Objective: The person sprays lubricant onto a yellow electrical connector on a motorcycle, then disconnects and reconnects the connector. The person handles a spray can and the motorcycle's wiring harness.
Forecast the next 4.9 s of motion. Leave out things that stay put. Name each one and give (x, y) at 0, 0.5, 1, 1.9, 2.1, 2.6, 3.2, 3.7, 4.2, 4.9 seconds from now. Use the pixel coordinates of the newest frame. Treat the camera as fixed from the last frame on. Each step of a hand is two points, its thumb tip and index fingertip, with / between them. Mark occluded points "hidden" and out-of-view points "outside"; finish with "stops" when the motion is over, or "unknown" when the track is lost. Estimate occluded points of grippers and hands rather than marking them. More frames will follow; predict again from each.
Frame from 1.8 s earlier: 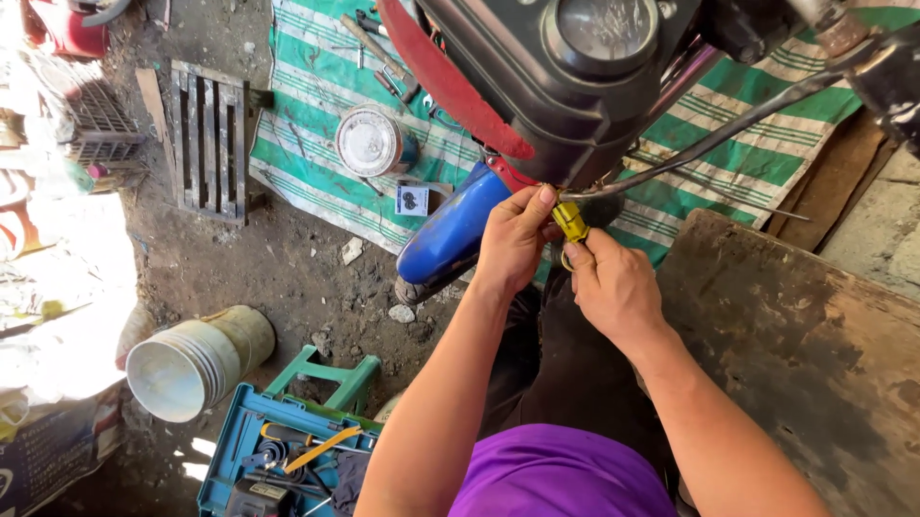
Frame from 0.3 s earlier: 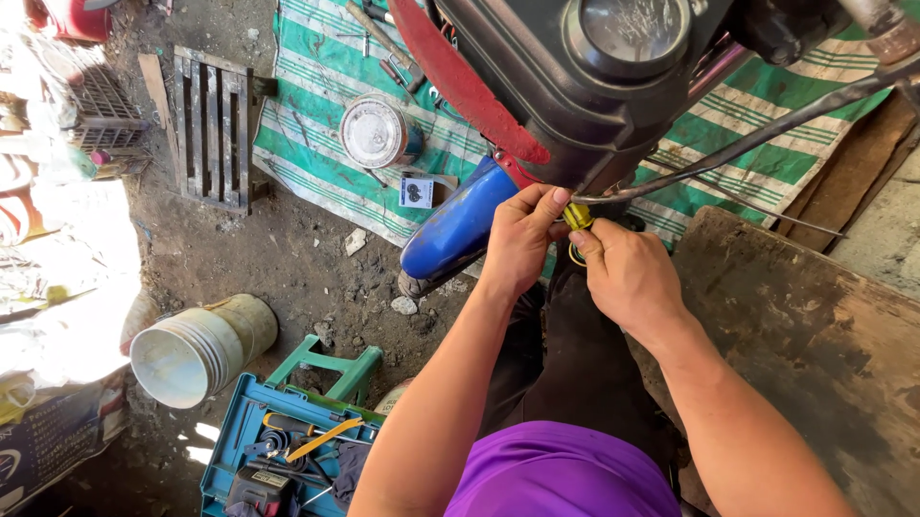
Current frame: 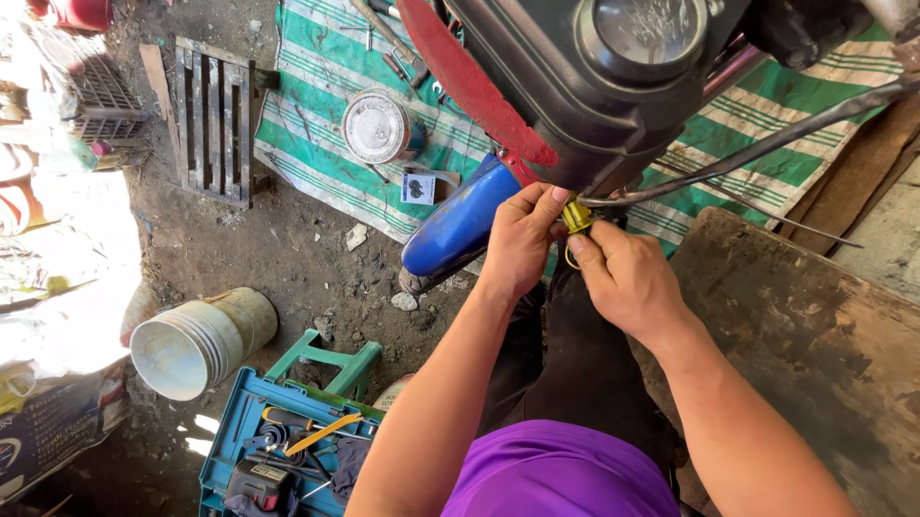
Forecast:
left hand: (567, 188)/(577, 197) (560, 187)/(574, 188) (562, 188)/(575, 203) (564, 185)/(577, 201) (563, 188)/(575, 198) (565, 190)/(576, 197) (572, 193)/(578, 182) (574, 190)/(580, 176) (569, 193)/(580, 178) (566, 191)/(580, 193)
right hand: (575, 236)/(597, 266) (571, 227)/(590, 254) (585, 221)/(594, 267) (592, 248)/(602, 291) (586, 243)/(599, 280) (589, 245)/(605, 280) (586, 224)/(598, 263) (591, 218)/(598, 268) (589, 217)/(582, 268) (586, 220)/(590, 276)

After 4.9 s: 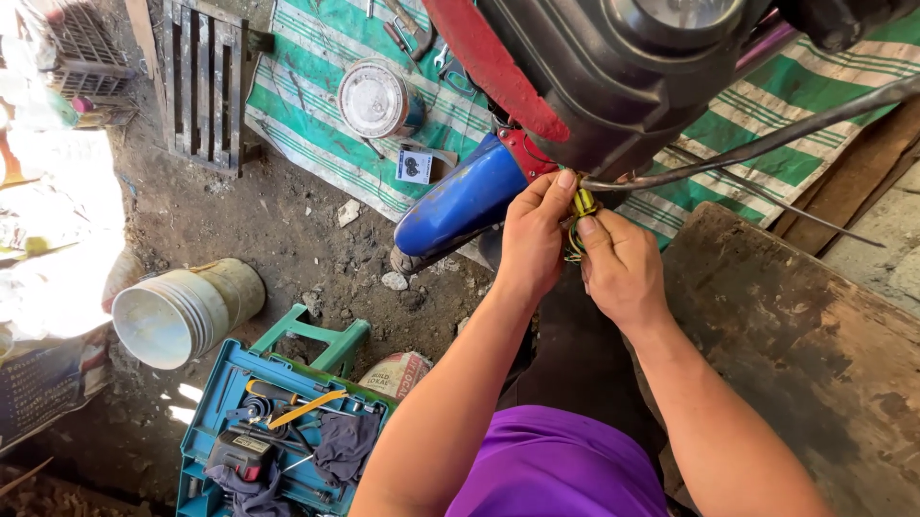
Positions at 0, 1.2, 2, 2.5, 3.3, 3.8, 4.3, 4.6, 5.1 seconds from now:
handlebar switch harness with yellow plug and green wires: (578, 230) (582, 222) (579, 229) (578, 231) (580, 269) (584, 223) (588, 225) (578, 228) (578, 227)
left hand: (570, 174)/(583, 178) (566, 175)/(581, 185) (564, 193)/(578, 191) (570, 175)/(588, 182) (561, 166)/(578, 176) (564, 174)/(579, 185) (573, 184)/(584, 187) (569, 187)/(582, 189) (576, 182)/(590, 186)
right hand: (589, 206)/(588, 264) (584, 227)/(595, 269) (590, 210)/(588, 270) (588, 211)/(583, 269) (589, 272)/(591, 322) (593, 229)/(595, 273) (597, 219)/(598, 267) (589, 215)/(590, 268) (590, 200)/(583, 264)

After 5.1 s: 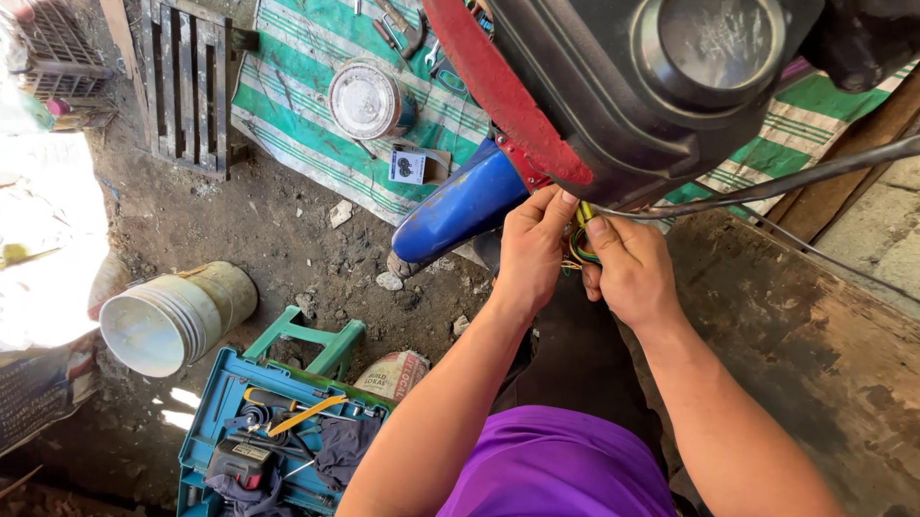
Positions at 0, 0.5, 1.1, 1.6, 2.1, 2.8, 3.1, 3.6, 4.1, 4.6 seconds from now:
yellow socket connector of motorcycle wiring harness: (585, 211) (587, 218) (577, 210) (530, 171) (559, 161) (583, 192) (554, 216) (551, 207) (554, 186) (527, 186)
handlebar switch harness with yellow plug and green wires: (582, 241) (582, 249) (598, 284) (613, 328) (620, 352) (620, 492) (625, 488) outside (616, 465) (606, 407)
left hand: (578, 195)/(592, 197) (581, 186)/(599, 198) (567, 181)/(582, 192) (524, 150)/(552, 167) (530, 156)/(539, 146) (585, 203)/(583, 172) (567, 222)/(559, 204) (543, 217)/(556, 199) (575, 208)/(554, 169) (549, 202)/(530, 168)
right hand: (594, 215)/(588, 278) (596, 227)/(597, 280) (605, 291)/(610, 339) (621, 340)/(627, 392) (632, 370)/(601, 381) (625, 510)/(576, 469) (630, 504)/(583, 467) outside/(557, 510) (613, 483)/(581, 446) (609, 426)/(584, 405)

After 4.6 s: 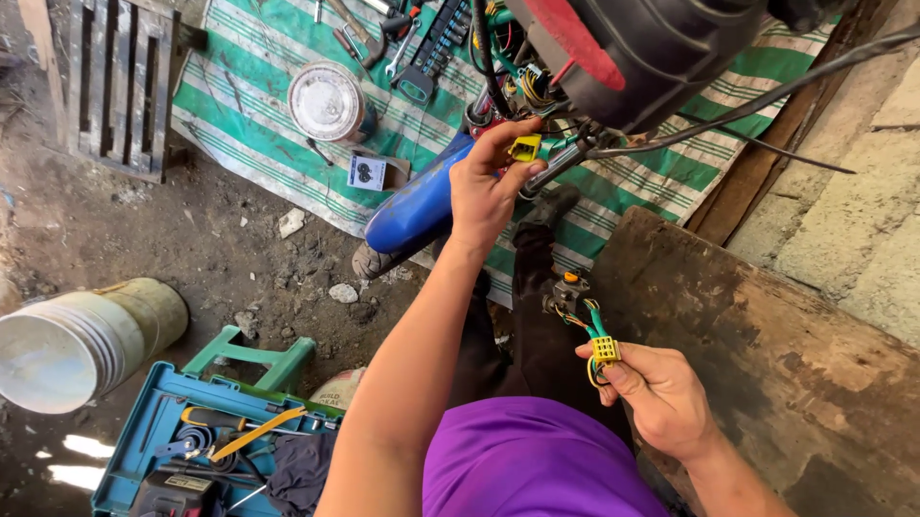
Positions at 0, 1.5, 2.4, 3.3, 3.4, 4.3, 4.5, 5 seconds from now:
yellow socket connector of motorcycle wiring harness: (525, 146) (569, 154) (542, 147) (539, 144) (536, 149) (563, 150) (562, 163) (540, 183)
handlebar switch harness with yellow plug and green wires: (604, 350) (581, 331) (581, 334) (582, 335) (580, 334) (595, 214) (596, 203) (563, 199)
left hand: (545, 162)/(528, 128) (588, 166)/(562, 143) (563, 153)/(541, 136) (558, 152)/(538, 134) (556, 158)/(536, 138) (535, 117)/(569, 155) (551, 137)/(571, 150) (538, 157)/(535, 171)
right hand: (609, 366)/(581, 353) (587, 343)/(564, 343) (585, 344)/(563, 345) (586, 345)/(563, 347) (586, 346)/(562, 348) (599, 229)/(586, 234) (597, 219)/(590, 238) (566, 208)/(561, 234)

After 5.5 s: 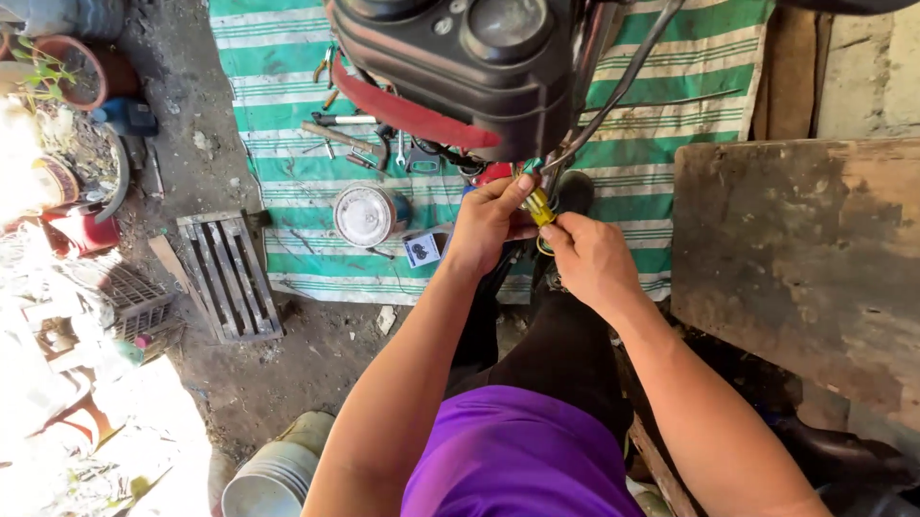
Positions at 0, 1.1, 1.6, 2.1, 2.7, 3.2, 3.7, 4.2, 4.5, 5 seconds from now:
handlebar switch harness with yellow plug and green wires: (543, 218) (546, 225) (542, 218) (541, 223) (543, 228) (542, 226) (542, 226) (543, 227) (541, 258) (547, 221)
left hand: (531, 176)/(536, 182) (537, 183)/(541, 192) (533, 177)/(536, 195) (529, 182)/(540, 198) (532, 181)/(541, 202) (530, 174)/(540, 199) (531, 176)/(539, 198) (532, 176)/(539, 200) (520, 164)/(536, 188) (528, 166)/(541, 186)
right hand: (548, 229)/(554, 247) (554, 222)/(546, 250) (547, 210)/(545, 236) (549, 215)/(546, 247) (549, 214)/(555, 256) (546, 216)/(554, 250) (547, 217)/(563, 254) (546, 220)/(562, 254) (546, 266)/(567, 297) (553, 228)/(571, 267)

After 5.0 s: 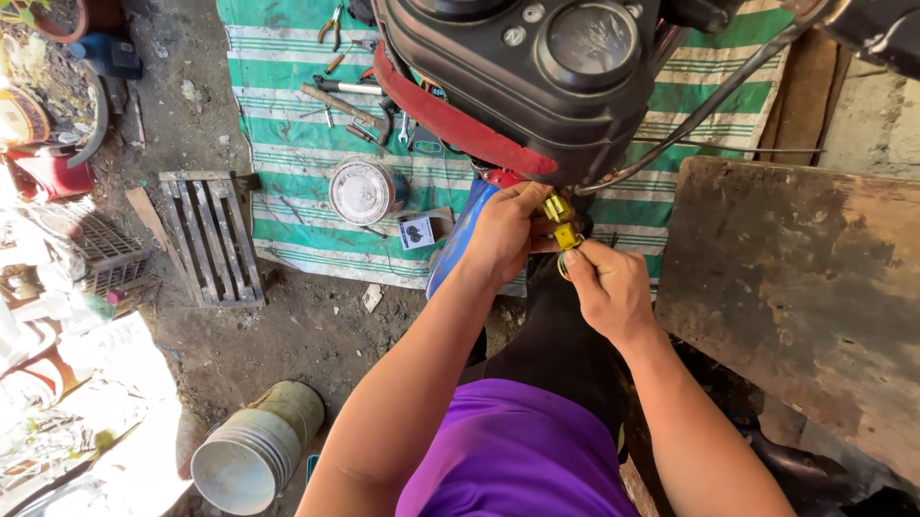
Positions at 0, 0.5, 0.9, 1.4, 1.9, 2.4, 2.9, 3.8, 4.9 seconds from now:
handlebar switch harness with yellow plug and green wires: (566, 237) (571, 228) (574, 224) (578, 228) (570, 234) (571, 227) (568, 239) (563, 241) (810, 358)
left hand: (552, 176)/(562, 197) (554, 178)/(564, 194) (554, 177)/(561, 193) (563, 175)/(567, 196) (562, 181)/(567, 198) (558, 182)/(570, 200) (559, 185)/(568, 208) (554, 181)/(561, 207) (554, 350)/(581, 313)
right hand: (573, 245)/(585, 286) (582, 232)/(600, 272) (585, 229)/(606, 269) (585, 226)/(600, 266) (583, 221)/(590, 268) (582, 212)/(590, 255) (573, 230)/(582, 275) (570, 228)/(575, 266) (782, 373)/(741, 360)

